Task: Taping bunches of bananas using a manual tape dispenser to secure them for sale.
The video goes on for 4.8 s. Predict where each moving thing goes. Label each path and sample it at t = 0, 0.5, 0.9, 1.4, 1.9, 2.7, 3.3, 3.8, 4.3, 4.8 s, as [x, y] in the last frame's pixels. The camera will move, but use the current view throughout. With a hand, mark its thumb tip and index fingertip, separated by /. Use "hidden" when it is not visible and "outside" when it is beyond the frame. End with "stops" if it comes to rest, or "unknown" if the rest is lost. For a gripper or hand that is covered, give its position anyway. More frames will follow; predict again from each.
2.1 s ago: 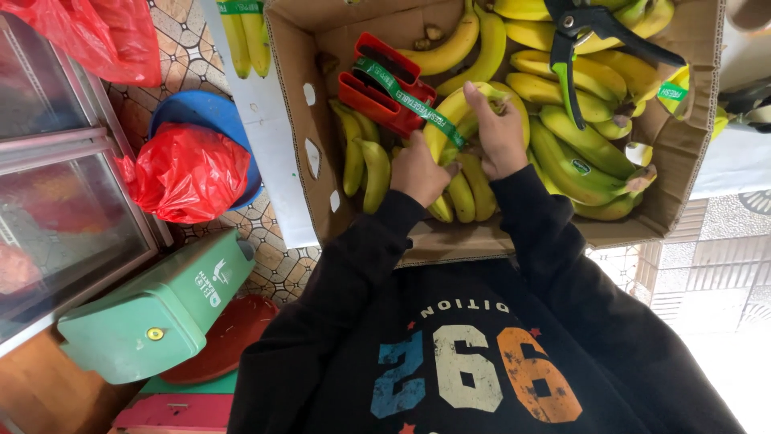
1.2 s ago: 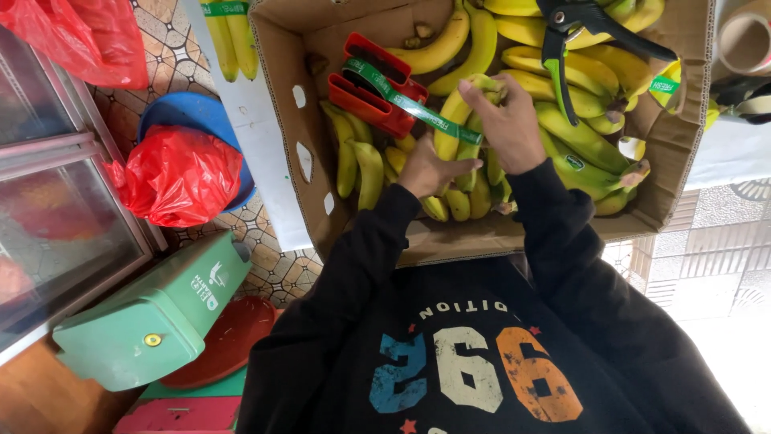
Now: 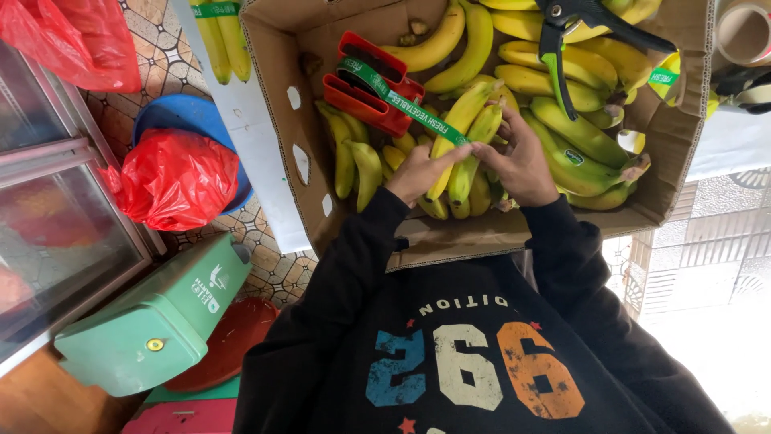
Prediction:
pair of yellow bananas: [466, 135] [469, 139] [469, 140] [470, 141] [468, 144] [462, 137] [461, 138] [463, 133] [458, 130] [450, 125]
left hand: [482, 141]/[465, 158] [461, 137]/[445, 144] [456, 114]/[456, 131] [470, 131]/[462, 161] [477, 133]/[461, 156] [433, 109]/[469, 133] [476, 155]/[464, 137] [480, 148]/[465, 128] [424, 112]/[452, 122] [426, 131]/[438, 110]
right hand: [471, 143]/[488, 96] [482, 139]/[507, 92] [480, 141]/[506, 98] [480, 145]/[506, 103] [481, 143]/[504, 99] [476, 136]/[493, 98] [472, 151]/[488, 107] [477, 147]/[498, 95] [473, 146]/[490, 95] [474, 98]/[486, 83]

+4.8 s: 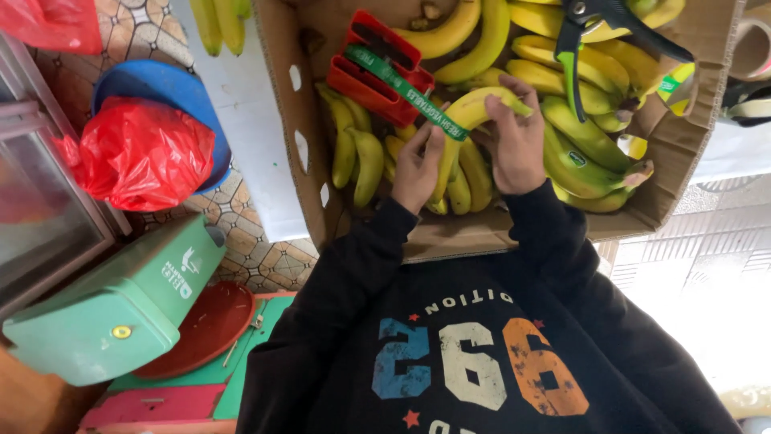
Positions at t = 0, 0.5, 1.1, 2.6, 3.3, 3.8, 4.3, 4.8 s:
pair of yellow bananas: [461, 124] [460, 119] [463, 119] [440, 157] [435, 146] [435, 147] [433, 148] [442, 146]
green printed tape strip: [434, 113] [432, 109] [436, 109] [431, 133] [424, 124] [425, 126] stops
left hand: [439, 130]/[449, 107] [460, 140]/[429, 120] [473, 148]/[424, 116] [420, 156]/[412, 139] [406, 148]/[394, 147] [412, 160]/[388, 147] [416, 170]/[386, 154] [438, 180]/[404, 156]
right hand: [490, 98]/[501, 83] [504, 102]/[491, 80] [519, 103]/[502, 109] [460, 112]/[468, 102] [455, 124]/[449, 91] [453, 125]/[454, 91] [455, 137]/[455, 98] [459, 136]/[460, 102]

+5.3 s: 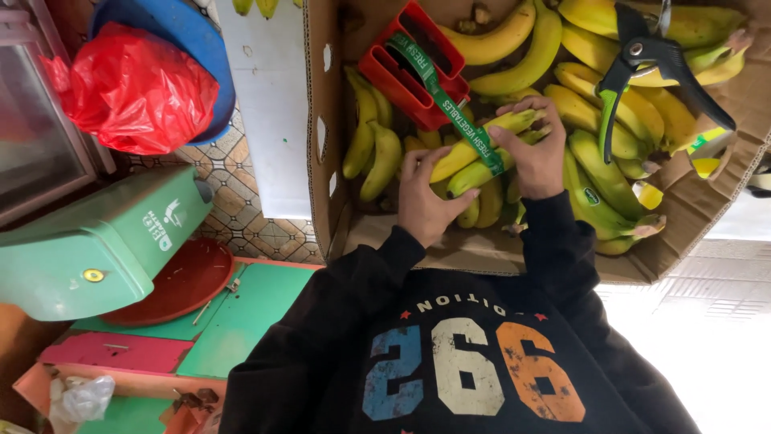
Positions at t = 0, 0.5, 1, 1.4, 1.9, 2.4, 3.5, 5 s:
pair of yellow bananas: [481, 154] [493, 150] [484, 147] [483, 142] [474, 148] [504, 179] [512, 239] [504, 277]
green printed tape strip: [475, 137] [481, 130] [477, 123] [464, 111] [481, 141] [499, 171] [497, 230] [495, 248]
left hand: [476, 191]/[448, 149] [487, 184]/[454, 146] [480, 181]/[453, 147] [480, 180]/[453, 147] [479, 177]/[450, 144] [481, 213]/[466, 178] [491, 235]/[486, 225] [489, 210]/[477, 196]
right hand: [490, 125]/[520, 110] [494, 120]/[523, 98] [475, 102]/[543, 61] [461, 115]/[572, 63] [468, 115]/[560, 56] [545, 150]/[573, 126] [525, 195]/[545, 203] [539, 239]/[554, 243]

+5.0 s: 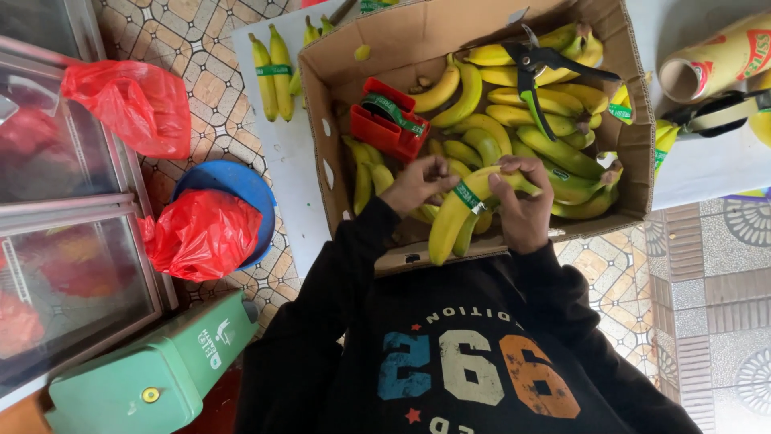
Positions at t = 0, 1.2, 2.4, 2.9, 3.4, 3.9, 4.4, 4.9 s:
pair of yellow bananas: [471, 198] [515, 220] [692, 167] [706, 162] stops
green printed tape strip: [469, 198] [503, 241] [693, 167] [696, 159] stops
left hand: [459, 179]/[449, 175] [518, 235]/[521, 201] [479, 231]/[472, 220] [485, 226]/[476, 219] [492, 263]/[509, 256] [419, 273]/[386, 273] [431, 256]/[420, 235] [438, 222]/[441, 208]
right hand: [494, 172]/[506, 171] [498, 267]/[486, 251] [679, 190]/[719, 157] [648, 240]/[663, 237] [453, 255]/[470, 255] [368, 258]/[381, 282] [436, 239]/[416, 281] [450, 248]/[439, 259]

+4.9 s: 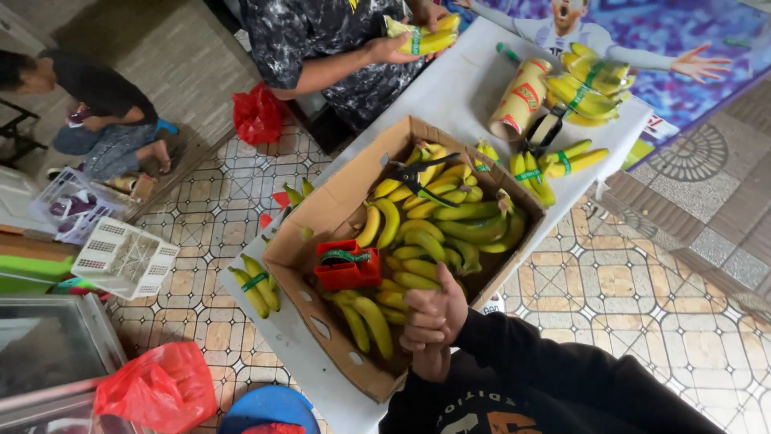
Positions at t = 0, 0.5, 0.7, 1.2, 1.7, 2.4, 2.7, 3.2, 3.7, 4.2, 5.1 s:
greenish-yellow banana: hidden hidden hidden hidden [433, 248] [425, 229] [413, 273] [388, 327] [389, 317] [397, 322] [370, 386]
yellow banana: hidden hidden hidden hidden hidden hidden hidden [452, 221] [417, 252] [405, 306] [377, 368]
left hand: [441, 324]/[434, 311] [447, 284]/[439, 275] [449, 287]/[432, 270] [429, 283]/[397, 281] [392, 318]/[383, 306] [389, 302]/[380, 293] [391, 263]/[403, 247] [379, 310]/[391, 315] [367, 300]/[386, 296] [372, 312]/[388, 303] [373, 359]/[372, 360]
right hand: [407, 319]/[410, 334] [427, 255]/[423, 254] [435, 229]/[436, 221] [401, 278]/[384, 264] [468, 255]/[466, 233] [419, 232]/[433, 221] [419, 213]/[418, 238] [431, 236]/[443, 232] [427, 266]/[444, 267] [418, 322]/[429, 327] [365, 250]/[366, 245]

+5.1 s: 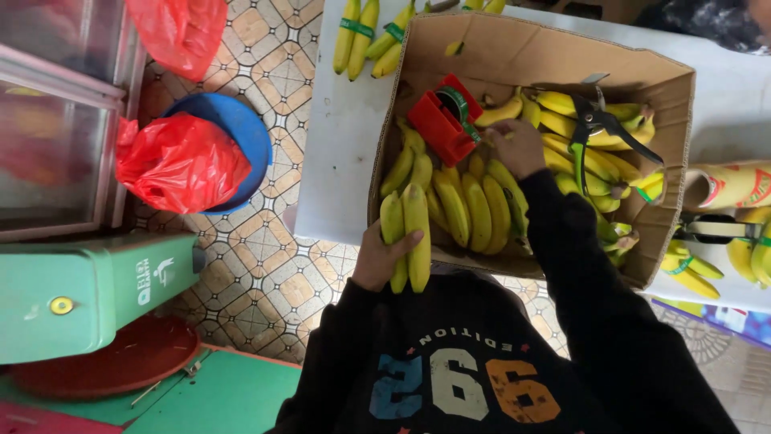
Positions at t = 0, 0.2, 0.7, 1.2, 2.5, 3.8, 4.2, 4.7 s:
greenish-yellow banana: [393, 239] [396, 250] [447, 226] [493, 204] [497, 199] [521, 210] [519, 205] [511, 170]
yellow banana: [417, 236] [421, 244] [473, 225] [512, 216] [519, 218] [542, 223] [540, 216] [528, 182]
left hand: [429, 231]/[413, 223] [433, 236]/[416, 232] [487, 225]/[467, 216] [512, 168]/[509, 158] [533, 176]/[514, 163] [471, 137]/[460, 136] [476, 137]/[466, 134] [494, 137]/[480, 130]
right hand: [487, 132]/[489, 128] [472, 128]/[476, 130] [507, 139]/[495, 134] [551, 195]/[534, 174] [560, 198]/[530, 182] [574, 209]/[535, 187] [570, 202]/[533, 184] [557, 169]/[518, 160]

